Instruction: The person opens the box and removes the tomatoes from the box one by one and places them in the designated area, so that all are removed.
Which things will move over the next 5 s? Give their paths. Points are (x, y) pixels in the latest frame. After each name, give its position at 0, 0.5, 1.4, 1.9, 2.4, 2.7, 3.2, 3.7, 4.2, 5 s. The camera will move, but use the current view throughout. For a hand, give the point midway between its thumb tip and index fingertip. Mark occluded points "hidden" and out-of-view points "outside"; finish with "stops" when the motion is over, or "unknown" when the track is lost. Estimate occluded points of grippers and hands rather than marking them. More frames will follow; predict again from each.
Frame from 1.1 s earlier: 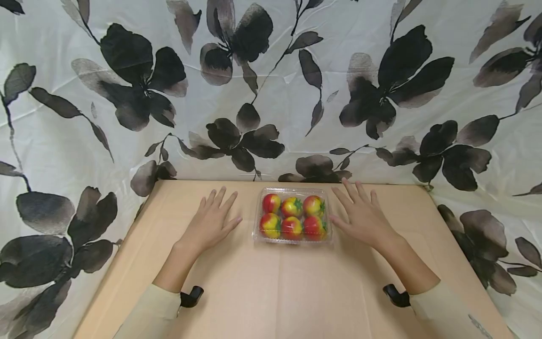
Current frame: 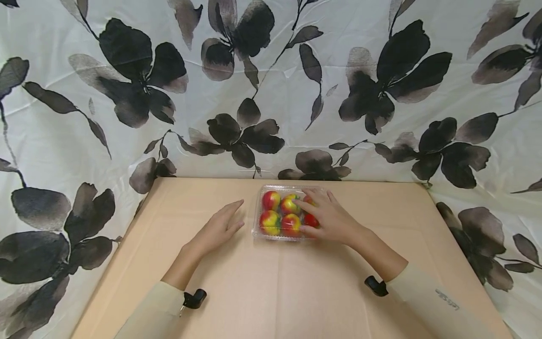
left hand: (241, 214) (244, 217) (253, 225) (253, 226) (254, 227) (253, 227) (253, 228) stops
right hand: (295, 217) (279, 223) (262, 237) (261, 237) (259, 238) (260, 237) (257, 233) stops

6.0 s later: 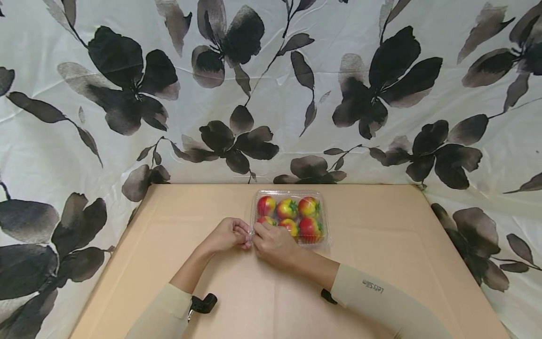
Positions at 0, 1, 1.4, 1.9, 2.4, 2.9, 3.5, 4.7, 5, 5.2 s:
left hand: (246, 238) (246, 238) (246, 238) (246, 233) (245, 224) (249, 216) (264, 216) (305, 245) (310, 248) (313, 250)
right hand: (252, 238) (252, 237) (255, 237) (258, 238) (268, 234) (288, 228) (305, 227) (334, 241) (334, 247) (331, 249)

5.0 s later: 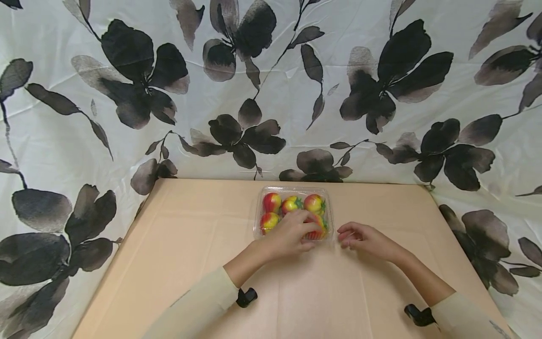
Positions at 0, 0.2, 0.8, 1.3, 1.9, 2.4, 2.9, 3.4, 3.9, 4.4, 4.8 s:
left hand: (318, 240) (321, 242) (326, 240) (328, 236) (329, 236) (325, 235) stops

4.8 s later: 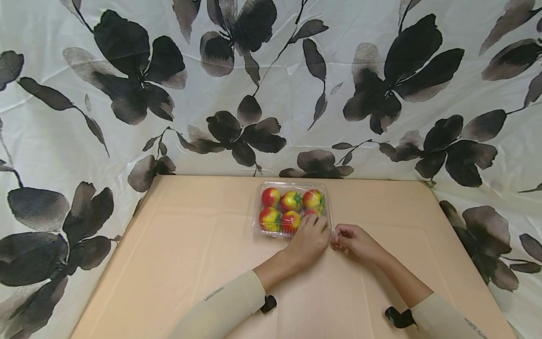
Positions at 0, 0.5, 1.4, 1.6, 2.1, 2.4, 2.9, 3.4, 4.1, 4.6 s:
clear plastic clamshell box: (292, 209) (292, 209) (293, 207) (293, 207) (293, 204) (293, 202) (292, 198) stops
left hand: (325, 234) (326, 233) (324, 215) (318, 206) (295, 184) (280, 175) (264, 163) (251, 164) (243, 183) (244, 200)
right hand: (334, 244) (334, 242) (333, 241) (333, 240) (335, 234) (336, 232) (339, 227) (341, 224) (339, 211) (331, 207)

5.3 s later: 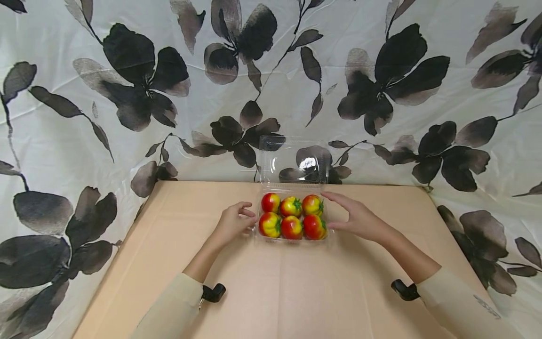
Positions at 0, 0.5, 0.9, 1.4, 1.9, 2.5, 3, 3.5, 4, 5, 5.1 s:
red and yellow tomato: (314, 227) (314, 227) (314, 227) (314, 227) (314, 227) (314, 227) (313, 226) (314, 226) (314, 224) (322, 221) (324, 221)
left hand: (253, 213) (255, 223) stops
right hand: (323, 211) (320, 216) (312, 223) (309, 226) (308, 230) (305, 231) (304, 231) (305, 231) (304, 229) (315, 224) (318, 223)

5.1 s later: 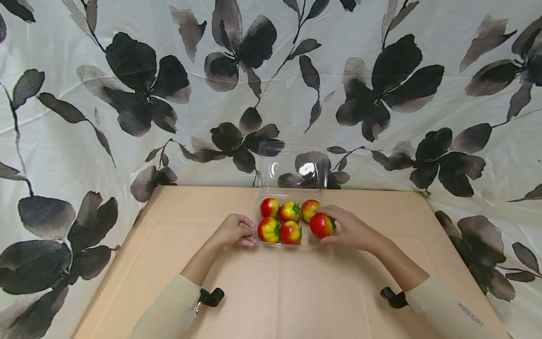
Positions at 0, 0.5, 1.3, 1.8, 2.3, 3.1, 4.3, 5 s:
red and yellow tomato: (323, 226) (331, 222) (346, 208) (350, 196) (352, 190) (350, 192) (342, 193) (341, 194)
right hand: (317, 228) (325, 225) (339, 209) (346, 196) (350, 189) (348, 191) (342, 191) (341, 192)

